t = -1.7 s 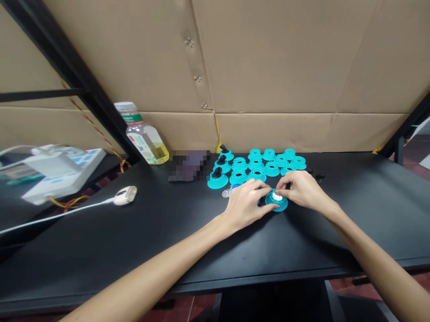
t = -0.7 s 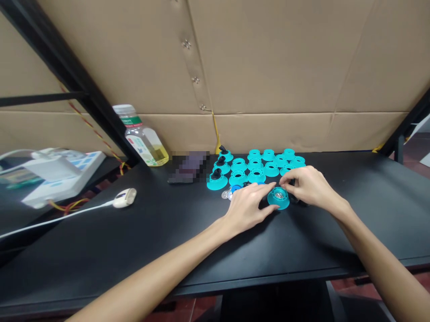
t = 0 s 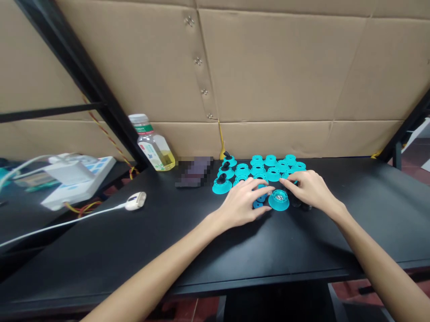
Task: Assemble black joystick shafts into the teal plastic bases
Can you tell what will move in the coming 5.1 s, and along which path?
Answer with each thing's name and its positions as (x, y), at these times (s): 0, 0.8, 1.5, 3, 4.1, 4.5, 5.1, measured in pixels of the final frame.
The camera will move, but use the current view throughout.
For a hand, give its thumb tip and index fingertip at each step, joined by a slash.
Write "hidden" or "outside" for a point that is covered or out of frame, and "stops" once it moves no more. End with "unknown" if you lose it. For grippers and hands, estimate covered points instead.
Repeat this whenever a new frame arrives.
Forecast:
left hand: (271, 208)/(275, 192) (260, 204)/(262, 200) (258, 195)/(261, 199) (258, 200)/(261, 196) (254, 191)/(257, 197) (253, 193)/(257, 194) (262, 183)/(257, 182)
right hand: (282, 180)/(290, 193) (280, 195)/(282, 202) (274, 195)/(283, 204) (276, 195)/(284, 204) (274, 195)/(286, 205) (273, 195)/(285, 205) (267, 185)/(264, 187)

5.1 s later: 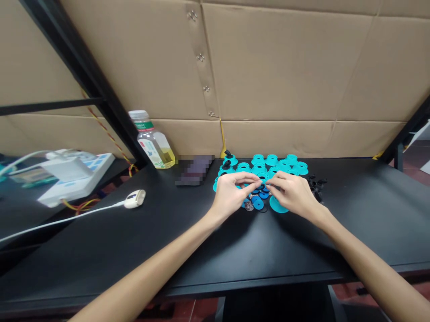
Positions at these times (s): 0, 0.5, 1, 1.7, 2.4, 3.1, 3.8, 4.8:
black rubber ring: (263, 182) (257, 181) (258, 180) (272, 178) (279, 190) (277, 190) (281, 188) (277, 198)
small blue disc: hidden hidden hidden hidden hidden hidden (256, 193) (265, 195)
left hand: (265, 183)/(259, 182) (258, 181)/(256, 182) (255, 184)/(259, 180) (256, 184)/(258, 182) (257, 187)/(258, 188) (261, 186)/(261, 188) (263, 196)/(264, 194) (275, 212)/(273, 190)
right hand: (269, 185)/(267, 187) (261, 184)/(259, 188) (263, 181)/(262, 186) (272, 174)/(273, 179) (283, 191)/(283, 195) (281, 188)/(278, 191) (281, 185)/(282, 189) (282, 192)/(280, 197)

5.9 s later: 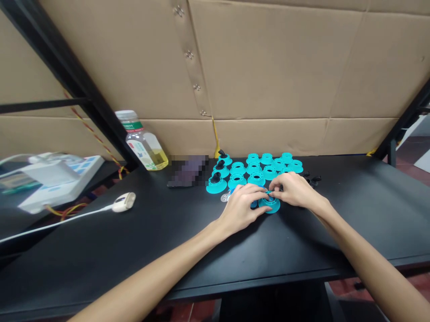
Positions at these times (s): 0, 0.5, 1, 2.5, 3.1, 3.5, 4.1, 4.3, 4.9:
left hand: (272, 208)/(271, 200) (272, 208)/(270, 201) (273, 207)/(271, 197) (270, 211)/(274, 184) (272, 212)/(275, 184) (270, 209)/(272, 181) (268, 210)/(270, 178) (270, 210)/(272, 179) (270, 208)/(275, 182)
right hand: (273, 192)/(270, 194) (275, 193)/(272, 195) (277, 190)/(274, 194) (272, 200)/(274, 198) (275, 195)/(274, 195) (274, 197)/(273, 195) (272, 201)/(273, 197) (272, 200)/(274, 196) (289, 190)/(290, 187)

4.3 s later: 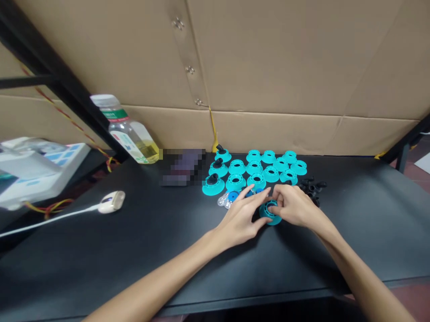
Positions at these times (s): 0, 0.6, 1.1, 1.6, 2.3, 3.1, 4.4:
black joystick shaft: hidden (290, 194) (282, 196) (274, 200) (275, 199) stops
left hand: (271, 220)/(275, 188) (270, 218)/(278, 191) (271, 215)/(274, 189) (272, 215)/(274, 188) (273, 215)/(274, 189) (276, 216)/(275, 195) (277, 211)/(274, 196)
right hand: (273, 209)/(276, 205) (293, 200)/(294, 196) (286, 202)/(287, 198) (275, 203)/(272, 203) (273, 201)/(277, 208) (272, 201)/(280, 201) (278, 201)/(272, 198)

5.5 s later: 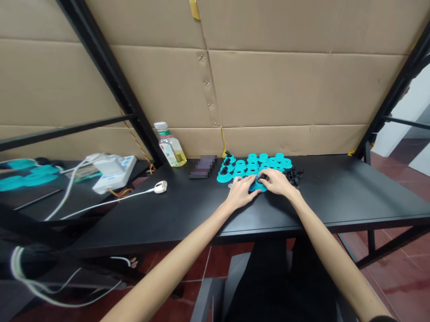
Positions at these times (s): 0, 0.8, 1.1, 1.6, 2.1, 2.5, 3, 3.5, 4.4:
right hand: (262, 180)/(259, 178) (262, 181)/(260, 181) (262, 181)/(262, 181) (263, 183)/(263, 181) (264, 181)/(265, 184) (264, 180)/(267, 186) (264, 181)/(260, 178) (265, 182)/(264, 181) (264, 182)/(260, 180)

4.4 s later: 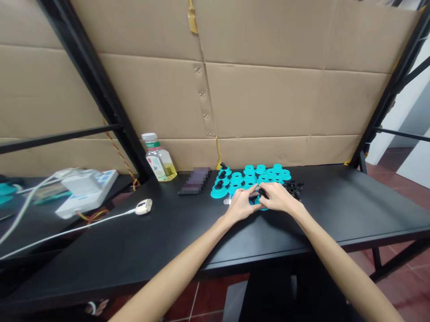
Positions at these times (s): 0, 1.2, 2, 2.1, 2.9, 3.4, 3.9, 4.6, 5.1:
right hand: (265, 196)/(260, 194) (265, 195)/(267, 197) (262, 191)/(271, 199) (262, 191)/(272, 200) (262, 193)/(268, 193) (265, 195)/(269, 196) (260, 191)/(270, 196) (267, 194)/(264, 197) (266, 196)/(263, 197)

